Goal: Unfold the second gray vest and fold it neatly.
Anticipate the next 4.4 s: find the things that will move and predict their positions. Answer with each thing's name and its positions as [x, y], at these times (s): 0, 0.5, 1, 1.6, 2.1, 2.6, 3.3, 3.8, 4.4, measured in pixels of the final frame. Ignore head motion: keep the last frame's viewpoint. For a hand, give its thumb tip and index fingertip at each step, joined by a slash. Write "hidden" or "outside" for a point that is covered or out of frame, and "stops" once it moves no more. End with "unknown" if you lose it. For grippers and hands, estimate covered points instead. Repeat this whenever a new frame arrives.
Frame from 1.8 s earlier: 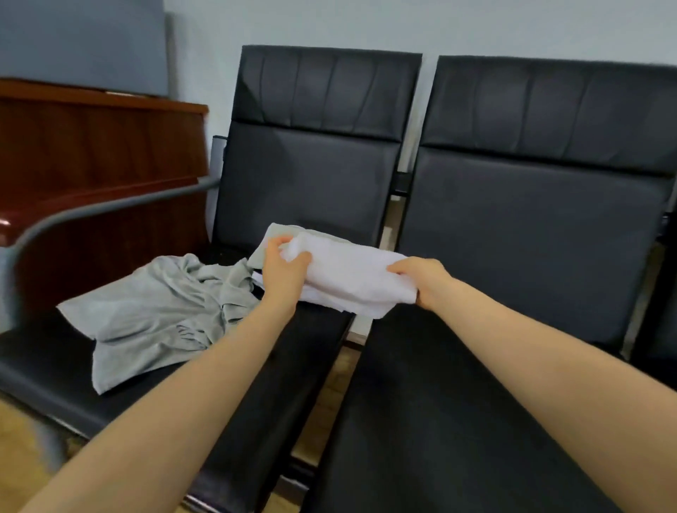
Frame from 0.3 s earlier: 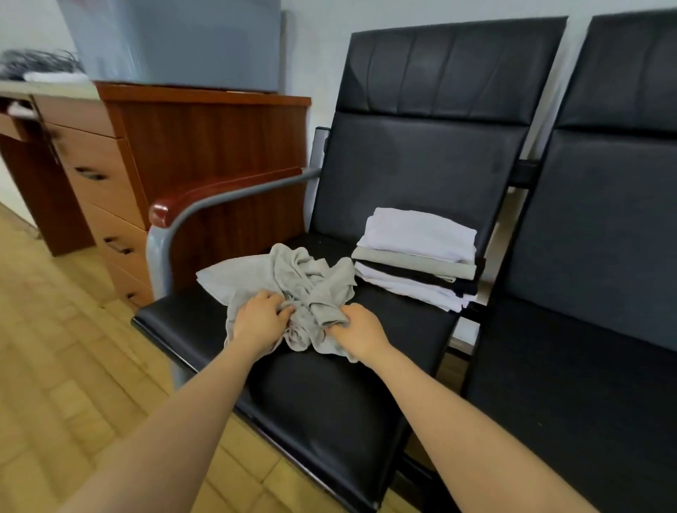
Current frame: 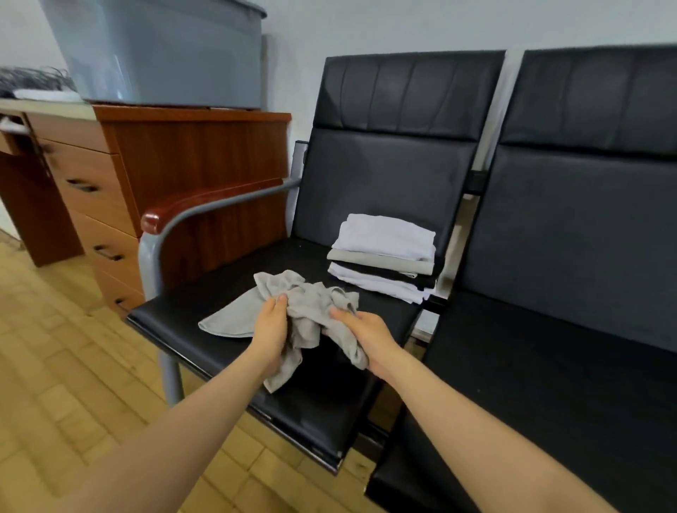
gray vest: [299, 314] [575, 338] outside [668, 501] outside outside outside outside outside
left hand: [283, 296]/[299, 296] [525, 274]/[544, 275] [628, 376]/[641, 424] [655, 410]/[630, 423] [645, 438]/[633, 435] [563, 316]/[571, 331] [576, 390]/[548, 397] [575, 418]/[584, 430] [575, 315]/[576, 336]
right hand: [326, 315]/[325, 323] [579, 267]/[562, 284] outside outside outside outside outside outside outside

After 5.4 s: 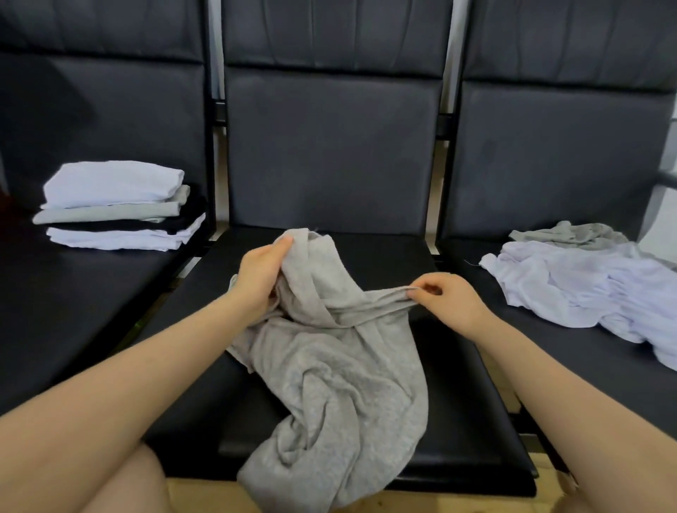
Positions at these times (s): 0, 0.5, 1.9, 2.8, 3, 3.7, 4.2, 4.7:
gray vest: [336, 370] [339, 371] [352, 386] [355, 386] [357, 386] [359, 387] [360, 380] [364, 304]
left hand: [291, 239]/[299, 248] [280, 238]/[285, 246] [303, 301]/[297, 304] [301, 285]/[294, 306] [302, 283]/[290, 292] [318, 285]/[314, 295] [319, 264]/[319, 272] [231, 30]/[254, 31]
right hand: [406, 290]/[407, 298] [422, 254]/[411, 266] [381, 282]/[371, 304] [381, 301]/[381, 315] [387, 293]/[401, 299] [394, 277]/[386, 283] [422, 249]/[413, 259] [512, 25]/[500, 35]

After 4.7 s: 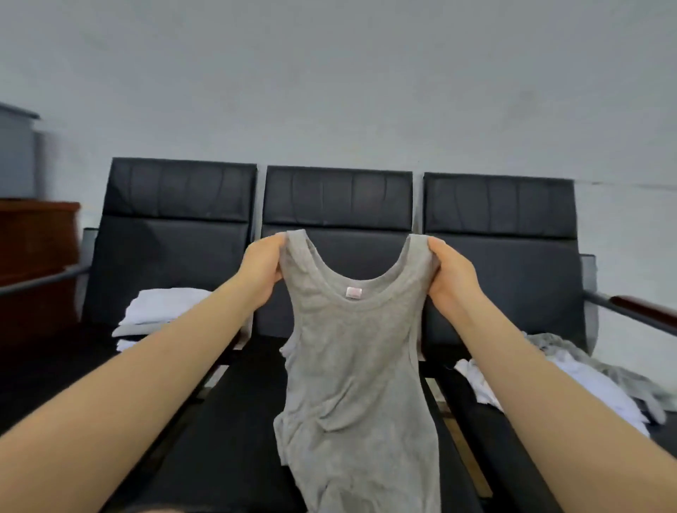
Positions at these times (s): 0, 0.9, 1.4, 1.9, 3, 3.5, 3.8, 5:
gray vest: [358, 391] [334, 371] [324, 437] [327, 455] [320, 468] [318, 456] [314, 473] [316, 476]
left hand: [289, 243]/[299, 240] [278, 208]/[277, 213] [279, 309]/[284, 311] [278, 335]/[277, 335] [214, 365]/[208, 370] [233, 396]/[221, 400] [224, 443]/[204, 455] [214, 429]/[191, 458]
right hand: [422, 242]/[419, 243] [397, 206]/[400, 216] [367, 321]/[369, 320] [375, 340]/[377, 338] [419, 380]/[421, 384] [403, 407]/[413, 408] [402, 479]/[423, 478] [412, 436]/[439, 457]

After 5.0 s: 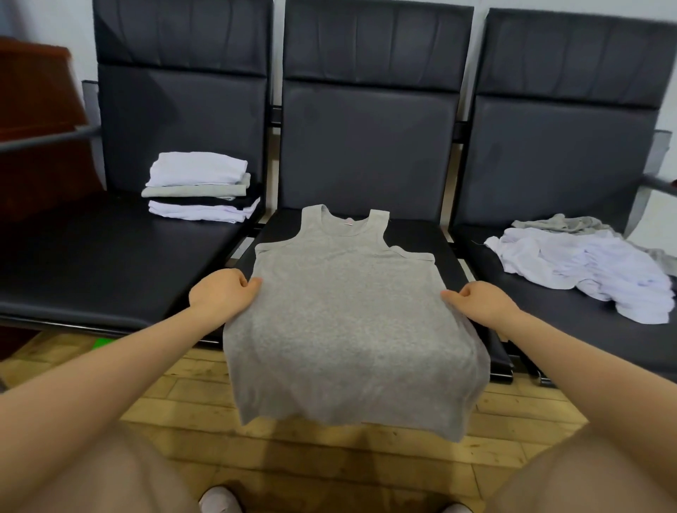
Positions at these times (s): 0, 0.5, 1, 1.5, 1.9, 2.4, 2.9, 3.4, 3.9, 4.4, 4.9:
gray vest: [349, 319] [351, 315] [346, 313] [346, 301] [344, 275] [352, 316] [349, 319] [354, 315] [348, 275] stops
left hand: [257, 276]/[239, 297] [267, 266]/[255, 270] [307, 219]/[297, 227] [308, 209]/[304, 217] [304, 159]/[306, 167] [324, 263]/[311, 281] [320, 248]/[308, 235] [311, 259]/[297, 254] [317, 208]/[308, 200] [333, 223]/[332, 232] [348, 324]/[341, 317]
right hand: [442, 292]/[468, 307] [445, 277]/[450, 283] [396, 218]/[401, 232] [380, 213]/[381, 216] [388, 169]/[385, 176] [369, 290]/[390, 292] [370, 251]/[385, 237] [382, 259]/[390, 254] [383, 217]/[388, 212] [393, 233]/[392, 241] [365, 324]/[372, 323]

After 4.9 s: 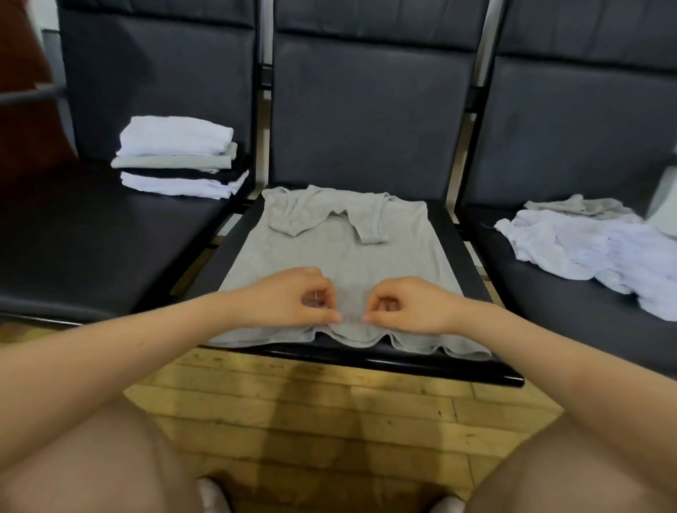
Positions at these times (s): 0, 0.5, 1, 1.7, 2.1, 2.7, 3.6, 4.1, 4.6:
gray vest: [344, 264] [346, 257] [349, 247] [355, 246] [350, 276] [356, 248] [356, 251] [357, 250] [354, 242]
left hand: [341, 320]/[333, 311] [337, 302]/[331, 308] [319, 258]/[322, 254] [283, 222]/[269, 250] [243, 221]/[248, 228] [265, 176]/[266, 178] [267, 212]/[256, 212] [234, 232]/[241, 245] [227, 218]/[239, 223]
right hand: [361, 320]/[368, 319] [367, 315]/[369, 315] [418, 239]/[434, 256] [444, 242]/[438, 259] [457, 244]/[454, 255] [451, 204]/[448, 212] [442, 251]/[464, 266] [473, 255]/[468, 255] [487, 263]/[480, 264]

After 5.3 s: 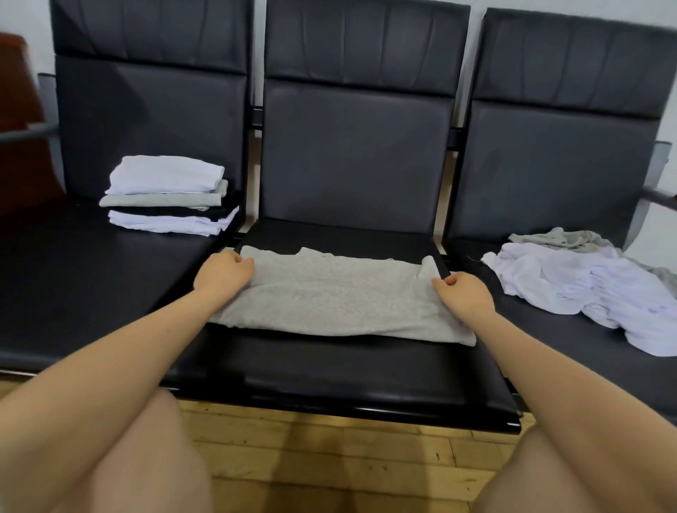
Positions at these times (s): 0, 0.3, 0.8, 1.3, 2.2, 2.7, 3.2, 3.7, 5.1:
gray vest: [341, 296] [344, 298] [352, 289] [351, 290] [318, 288] [321, 281] [313, 289] [318, 286] [323, 282]
left hand: [247, 259]/[241, 267] [252, 247]/[236, 253] [259, 239]/[247, 230] [329, 283]/[318, 266] [334, 271]/[319, 272] [312, 224]/[318, 234] [319, 277]/[312, 270] [317, 294]/[317, 291] [304, 256]/[302, 267]
right hand: [437, 279]/[453, 297] [427, 260]/[432, 281] [447, 264]/[452, 286] [409, 286]/[422, 281] [382, 268]/[383, 285] [377, 270]/[375, 286] [353, 286]/[368, 297] [356, 278]/[367, 298] [360, 267]/[370, 286]

